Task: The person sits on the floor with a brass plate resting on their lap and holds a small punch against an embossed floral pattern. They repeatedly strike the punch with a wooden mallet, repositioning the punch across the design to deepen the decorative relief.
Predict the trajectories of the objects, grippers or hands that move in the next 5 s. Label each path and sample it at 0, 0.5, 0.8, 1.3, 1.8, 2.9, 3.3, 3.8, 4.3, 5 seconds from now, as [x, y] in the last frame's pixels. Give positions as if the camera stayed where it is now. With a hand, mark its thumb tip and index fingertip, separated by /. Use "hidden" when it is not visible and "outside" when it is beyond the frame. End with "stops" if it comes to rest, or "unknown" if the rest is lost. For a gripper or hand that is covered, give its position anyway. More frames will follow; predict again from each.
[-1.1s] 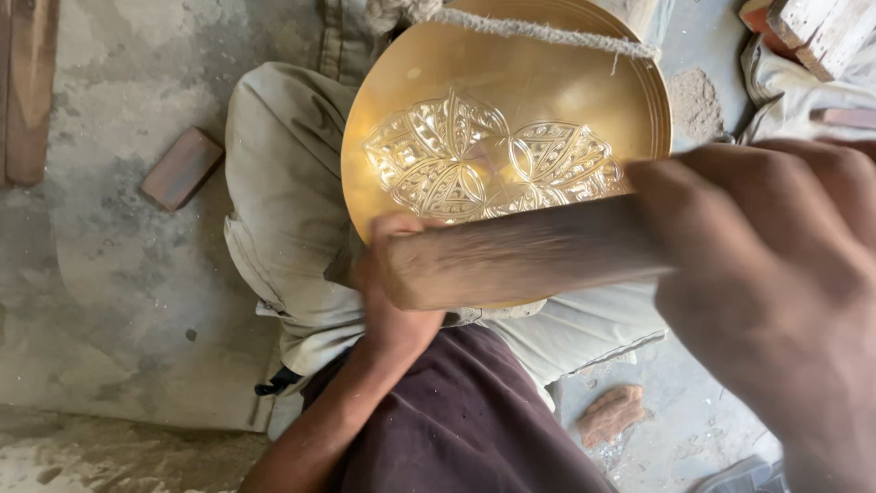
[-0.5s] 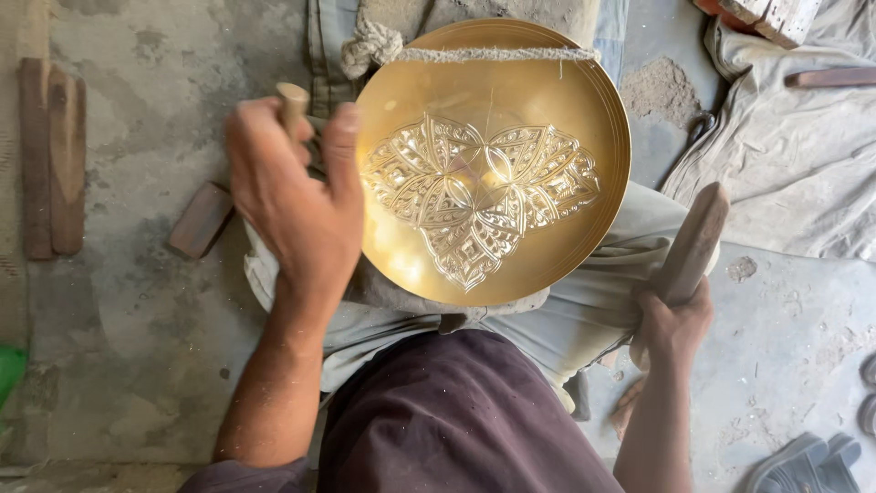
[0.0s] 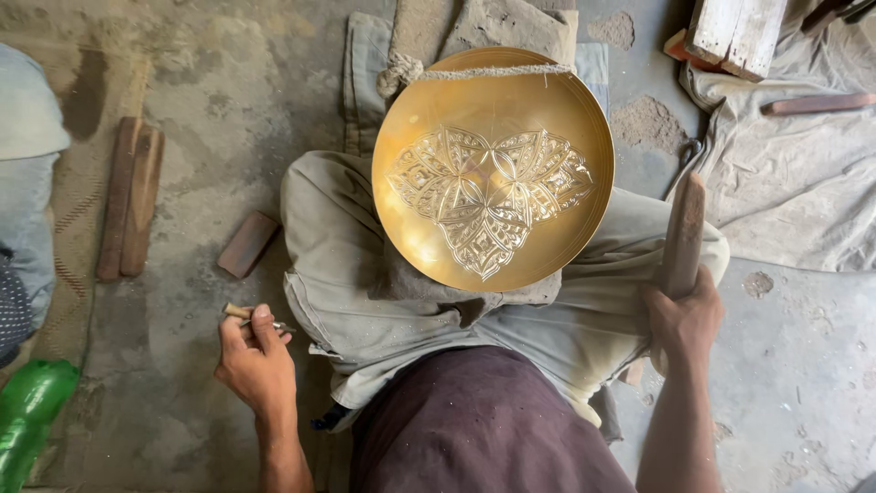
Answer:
flat wooden mallet: [679, 267] [665, 260] [663, 289] [690, 257] [690, 240] [642, 246] [652, 209] [618, 230] [599, 224] [650, 176]
small wooden-handled punch: [255, 319] [394, 253] [527, 219] [535, 219] [535, 220] [516, 221] [510, 218] [503, 218] [490, 219] [484, 217]
left hand: [265, 303]/[259, 312] [414, 254]/[403, 235] [530, 233]/[536, 199] [530, 232]/[542, 209] [527, 229]/[539, 209] [516, 231]/[522, 215] [510, 227]/[507, 216] [502, 230]/[505, 212] [500, 231]/[496, 212] [496, 235]/[485, 216]
right hand: [649, 285]/[673, 269] [636, 281]/[664, 268] [631, 312]/[656, 298] [651, 283]/[700, 262] [648, 270]/[693, 246] [657, 277]/[661, 280] [657, 227]/[668, 198] [640, 235]/[638, 218] [627, 235]/[629, 222] [627, 185]/[661, 168]

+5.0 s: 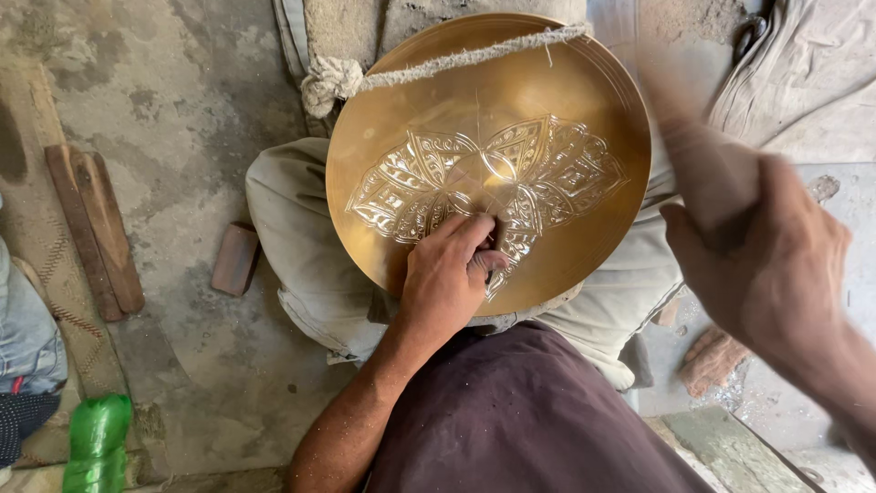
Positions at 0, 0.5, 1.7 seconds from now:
flat wooden mallet: [712, 178] [699, 166] [510, 134]
small wooden-handled punch: [487, 236] [409, 264] [433, 247]
left hand: [506, 257]/[489, 235] [442, 259]/[422, 257] [459, 243]/[438, 250]
right hand: [679, 197]/[730, 161] [681, 255]/[741, 182] [591, 130]/[555, 102]

